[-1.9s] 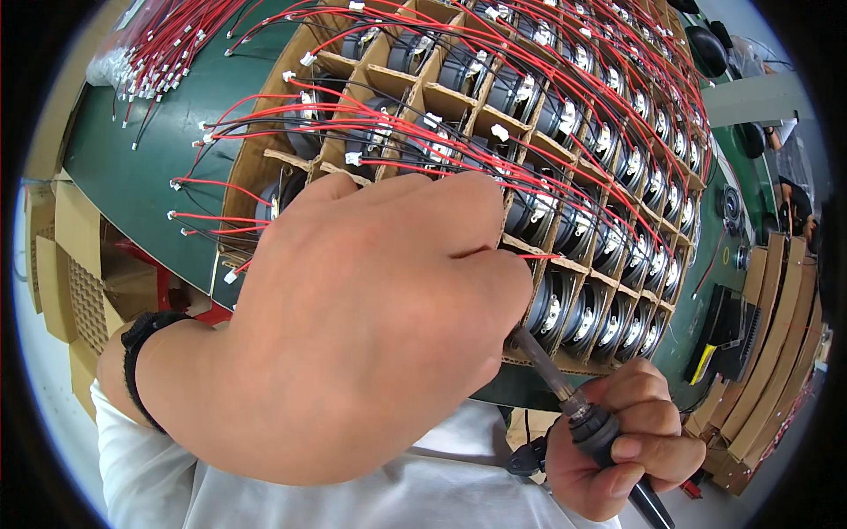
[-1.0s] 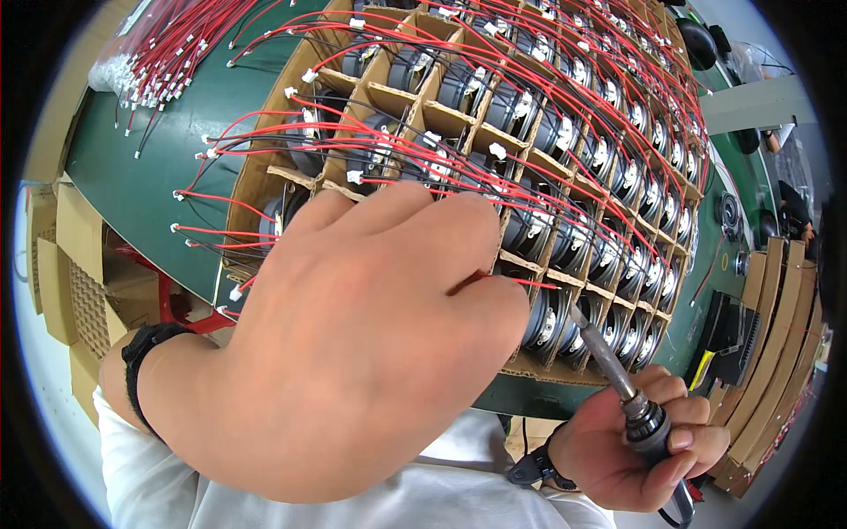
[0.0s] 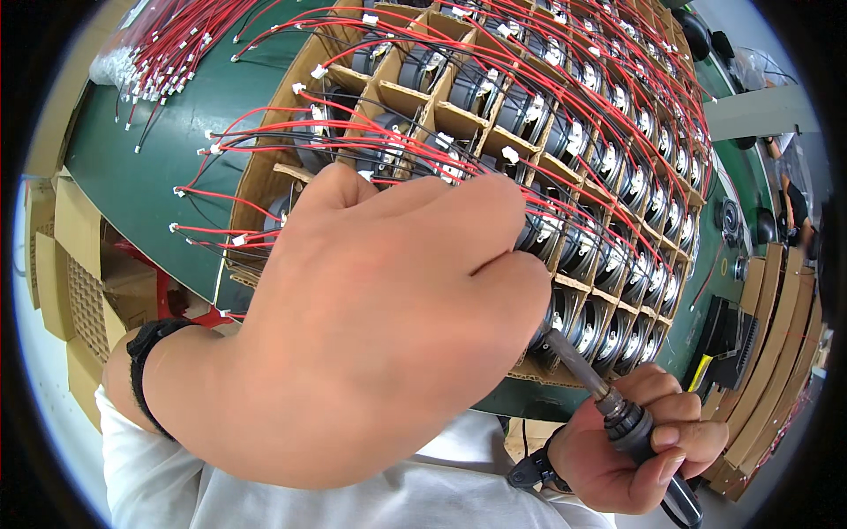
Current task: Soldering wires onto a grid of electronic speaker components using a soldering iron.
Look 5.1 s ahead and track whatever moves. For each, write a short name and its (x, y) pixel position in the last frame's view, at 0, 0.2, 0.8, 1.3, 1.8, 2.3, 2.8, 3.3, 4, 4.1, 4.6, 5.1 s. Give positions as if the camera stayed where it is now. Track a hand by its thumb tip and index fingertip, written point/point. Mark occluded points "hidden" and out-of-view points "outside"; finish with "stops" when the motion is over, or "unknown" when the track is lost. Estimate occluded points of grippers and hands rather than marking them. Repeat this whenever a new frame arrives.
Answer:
soldering iron: (622, 418) (620, 417) (613, 419) (604, 419) (602, 417) (599, 418) (658, 403) (706, 364) (696, 353) (696, 356) (690, 360) (682, 373)
red and black wire lead with white plug: hidden hidden hidden hidden hidden hidden hidden hidden hidden hidden outside (176, 57)
left hand: (441, 306)/(472, 308) (449, 307)/(476, 313) (446, 310)/(473, 316) (447, 305)/(469, 315) (447, 305)/(474, 311) (442, 315)/(474, 318) (440, 310)/(475, 317) (447, 308)/(478, 313) (316, 73)/(325, 64) (221, 6)/(217, 10) outside/(204, 9) (207, 15)/outside
right hand: (666, 453)/(664, 456) (664, 451)/(664, 456) (654, 457)/(660, 450) (636, 467)/(647, 440) (639, 464)/(648, 435) (636, 460)/(647, 435) (701, 447)/(682, 436) (739, 417)/(728, 386) (732, 389)/(706, 385) (730, 387)/(703, 392) (726, 392)/(700, 391) (713, 420)/(704, 393)

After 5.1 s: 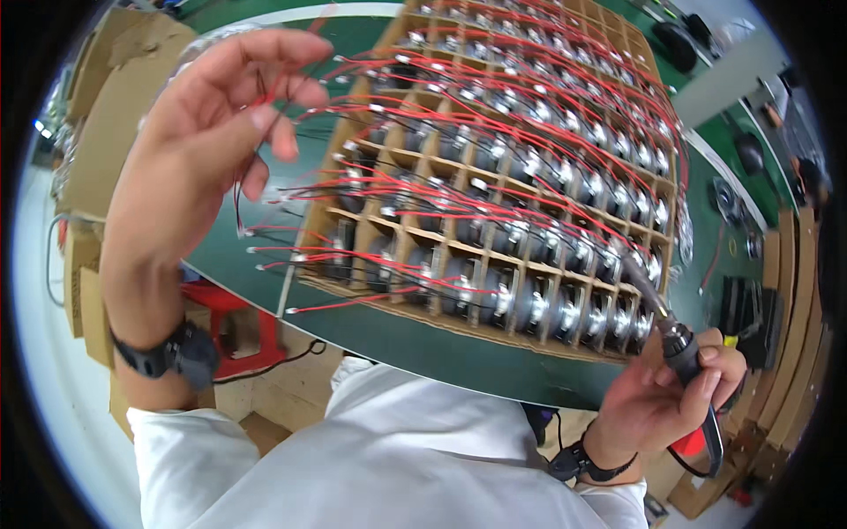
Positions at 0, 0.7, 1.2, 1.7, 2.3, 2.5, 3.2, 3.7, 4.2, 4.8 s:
soldering iron: (676, 341) (642, 377) (630, 390) (621, 388) (611, 392) (608, 393) (631, 383) (646, 377) (639, 381) (620, 379)
red and black wire lead with white plug: (254, 139) (543, 270) (539, 279) (540, 273) (542, 273) (542, 272) (541, 275) (547, 276) (362, 234) (363, 231)
left hand: (272, 114)/(304, 54) (489, 317)/(505, 309) (486, 319)/(507, 314) (486, 321)/(504, 316) (491, 318)/(507, 317) (491, 316)/(507, 315) (493, 318)/(511, 313) (501, 314)/(517, 305) (498, 308)/(516, 298) (493, 304)/(515, 294)
right hand: (715, 379)/(705, 358) (690, 400)/(685, 384) (672, 407)/(672, 399) (657, 411)/(662, 399) (642, 421)/(654, 404) (636, 428)/(650, 406) unknown

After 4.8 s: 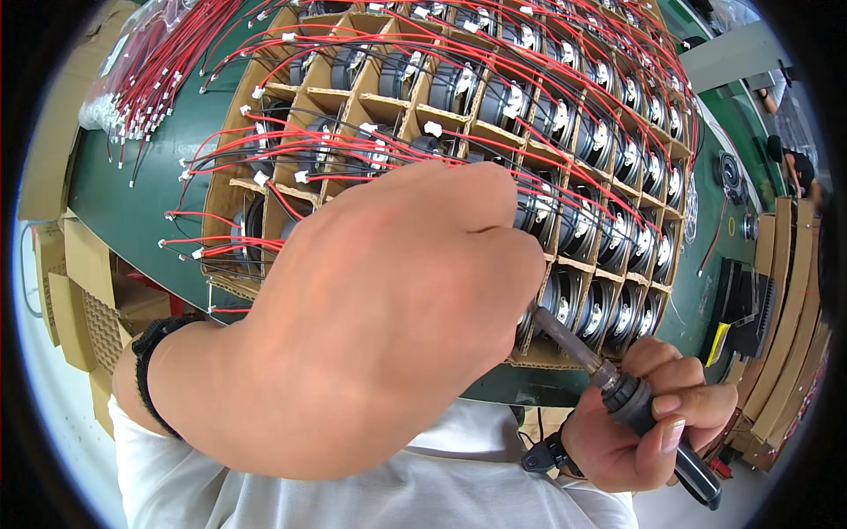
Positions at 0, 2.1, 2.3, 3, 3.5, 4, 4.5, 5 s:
soldering iron: (622, 394) (694, 345) (698, 345) (690, 346) (680, 346) (680, 360) (680, 368) (664, 385)
red and black wire lead with white plug: (285, 205) hidden hidden (343, 244) (343, 244) (343, 244) hidden hidden
red and black wire lead with white plug: hidden hidden hidden (185, 43) (196, 66) (136, 28) (559, 306) (245, 315)
left hand: (462, 295)/(492, 287) (481, 327)/(484, 306) (338, 127)/(340, 103) (191, 30)/(180, 42) (187, 35)/(183, 33) unknown
right hand: (668, 427)/(668, 410) (732, 375)/(716, 367) (737, 369)/(712, 370) (727, 377)/(704, 375) (715, 368)/(695, 367) (715, 402)/(703, 378) (722, 399)/(707, 385) (713, 411)/(701, 394)

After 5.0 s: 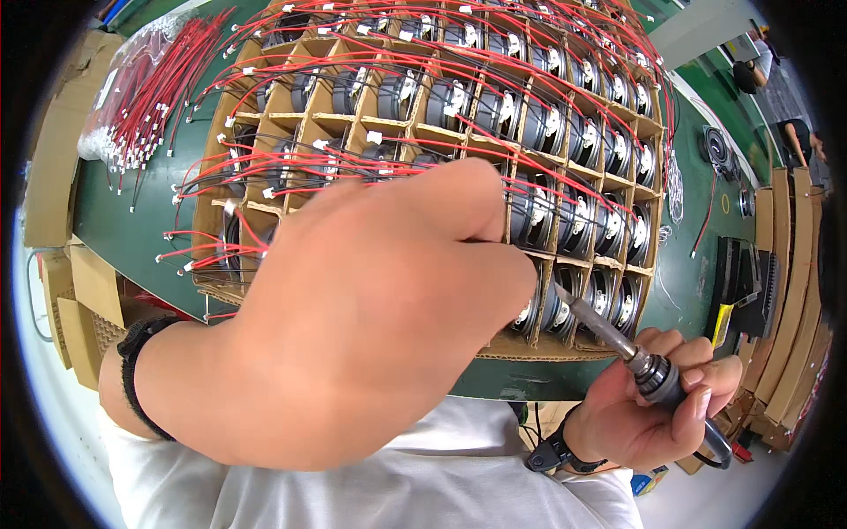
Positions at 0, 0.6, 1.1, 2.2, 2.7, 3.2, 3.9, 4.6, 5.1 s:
soldering iron: (652, 374) (641, 379) (624, 389) (605, 396) (635, 391) (640, 386) (651, 382) (643, 395) (623, 398)
red and black wire lead with white plug: (225, 316) (232, 312) (239, 312) (245, 311) (242, 313) (240, 311) (225, 315) (251, 308) (254, 308)
left hand: (472, 301)/(492, 293) (473, 299)/(490, 288) (466, 299)/(485, 298) (464, 299)/(484, 299) (464, 297)/(485, 302) (462, 300)/(485, 304) (464, 326)/(499, 304) (463, 330)/(492, 325) (455, 322)/(473, 326)
right hand: (707, 400)/(695, 382) (691, 406)/(686, 390) (666, 418)/(667, 404) (627, 450)/(645, 419) (670, 431)/(669, 411) (683, 419)/(674, 405) (698, 414)/(686, 397) (688, 420)/(680, 408) (663, 438)/(667, 413)

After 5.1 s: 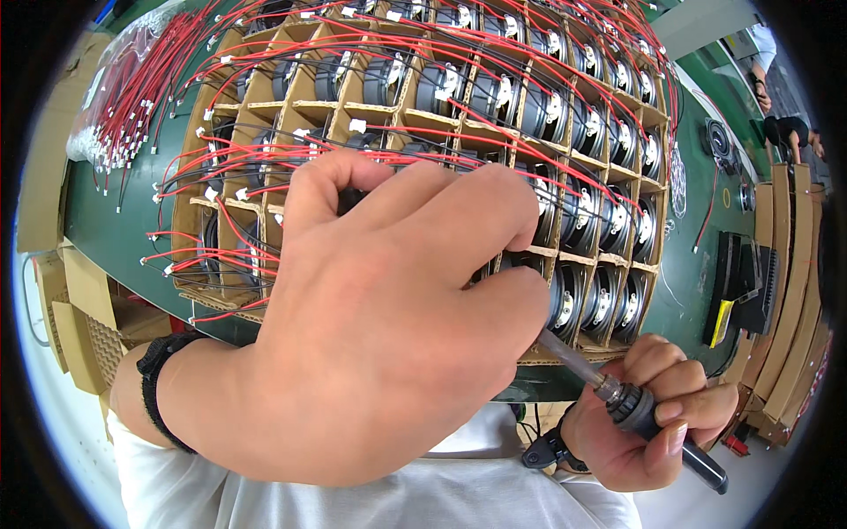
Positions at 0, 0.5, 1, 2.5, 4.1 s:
soldering iron: (626, 402) (613, 409) (605, 413) (713, 358) (695, 366)
red and black wire lead with white plug: (236, 312) (235, 311) (234, 310) (232, 311) (334, 263)
right hand: (668, 444)/(671, 417) (646, 454)/(660, 423) (632, 467)/(646, 432) (725, 432)/(745, 358) (715, 362)/(700, 381)

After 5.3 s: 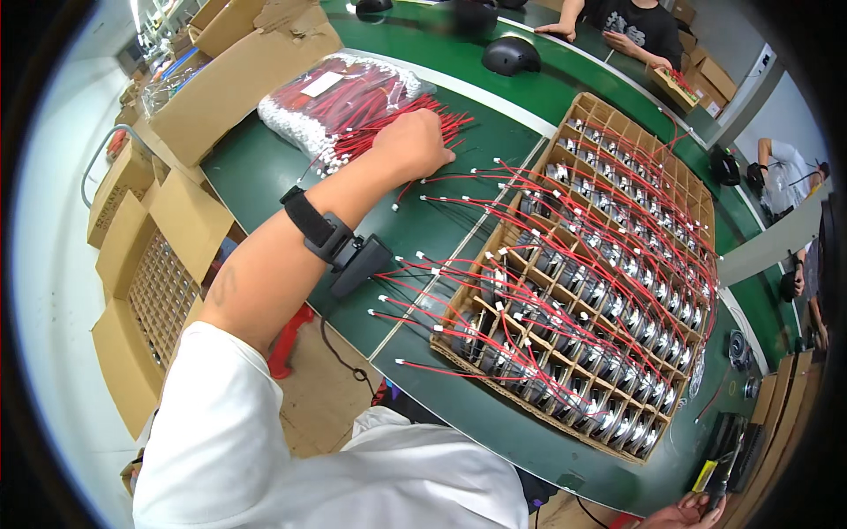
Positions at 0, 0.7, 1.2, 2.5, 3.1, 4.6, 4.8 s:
soldering iron: (716, 487) (721, 478) (711, 474) (668, 491) (683, 497) (672, 492) (670, 490)
red and black wire lead with white plug: (426, 165) (431, 157) hidden (637, 401) (650, 340) (646, 404) hidden
left hand: (443, 154)/(426, 153) (435, 130)/(431, 134) (428, 61)/(432, 83) (594, 427)/(606, 426) (607, 412)/(635, 401) (597, 431)/(611, 421) (593, 432)/(615, 416)
right hand: (721, 511)/(721, 495) (725, 505)/(721, 489) (712, 496)/(723, 471) (701, 506)/(683, 498) (709, 512)/(692, 507) (699, 505)/(681, 502) (699, 503)/(681, 500)

